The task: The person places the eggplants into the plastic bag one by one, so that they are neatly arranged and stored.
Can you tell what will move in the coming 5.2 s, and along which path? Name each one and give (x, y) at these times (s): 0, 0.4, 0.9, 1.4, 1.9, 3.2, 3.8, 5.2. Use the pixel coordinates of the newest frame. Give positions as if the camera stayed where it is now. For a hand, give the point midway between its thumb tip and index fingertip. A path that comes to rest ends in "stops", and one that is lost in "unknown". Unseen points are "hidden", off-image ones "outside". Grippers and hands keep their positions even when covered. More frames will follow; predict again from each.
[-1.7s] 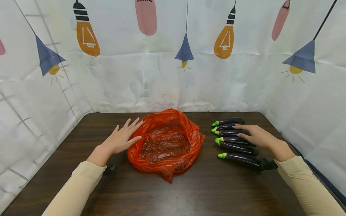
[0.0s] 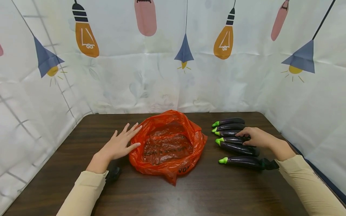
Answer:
dark purple eggplant: (237, 140) (237, 140) (236, 139) (235, 135) (233, 128) (203, 126) (191, 127) (165, 138)
right hand: (235, 142) (235, 143) (236, 141) (237, 136) (233, 130) (203, 128) (190, 129) (164, 140)

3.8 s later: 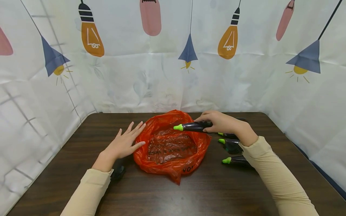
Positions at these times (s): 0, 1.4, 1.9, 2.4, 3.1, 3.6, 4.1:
dark purple eggplant: (195, 127) (169, 138) (169, 143) (170, 146) (171, 151) (171, 154) (170, 155)
right hand: (194, 128) (169, 139) (168, 144) (169, 147) (170, 154) (168, 156) (167, 156)

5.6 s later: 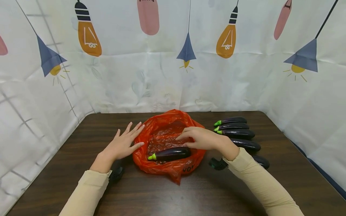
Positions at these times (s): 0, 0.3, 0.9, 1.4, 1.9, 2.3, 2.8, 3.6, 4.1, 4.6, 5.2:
dark purple eggplant: (240, 144) (240, 144) (240, 144) (240, 144) (240, 144) (240, 144) (239, 142) (239, 142) (240, 141) (239, 138) (235, 133)
right hand: (175, 146) (183, 143) (208, 136) (224, 138) (229, 139) (230, 143) (233, 144) (236, 145) (236, 143) (236, 140) (232, 135)

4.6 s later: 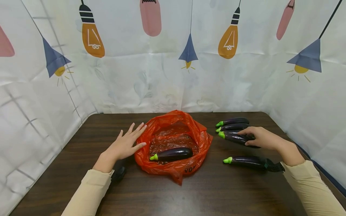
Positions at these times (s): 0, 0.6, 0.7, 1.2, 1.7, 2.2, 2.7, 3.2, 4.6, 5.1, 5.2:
dark purple eggplant: (240, 139) (236, 134) (235, 133) (229, 130) (216, 129) (202, 130) (187, 133) (175, 135) (170, 143) stops
right hand: (238, 140) (234, 136) (233, 135) (228, 131) (214, 131) (199, 132) (185, 135) (173, 137) (163, 145) stops

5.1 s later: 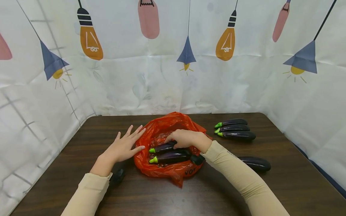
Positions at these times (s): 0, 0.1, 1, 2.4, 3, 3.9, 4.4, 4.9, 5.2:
right hand: (163, 148) (163, 148) (163, 147) (183, 140) (206, 146) (233, 160) (242, 164) stops

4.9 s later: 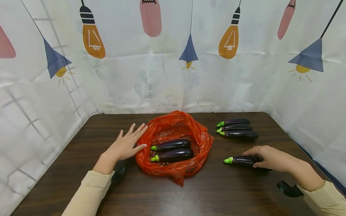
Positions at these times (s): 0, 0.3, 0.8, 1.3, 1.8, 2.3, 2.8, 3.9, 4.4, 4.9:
dark purple eggplant: (248, 161) (248, 161) (247, 159) (246, 152) (238, 145) (226, 139) (213, 131) (188, 131) (179, 134) (173, 134)
right hand: (244, 164) (244, 164) (243, 161) (241, 154) (234, 147) (222, 140) (210, 132) (184, 132) (174, 135) (168, 136)

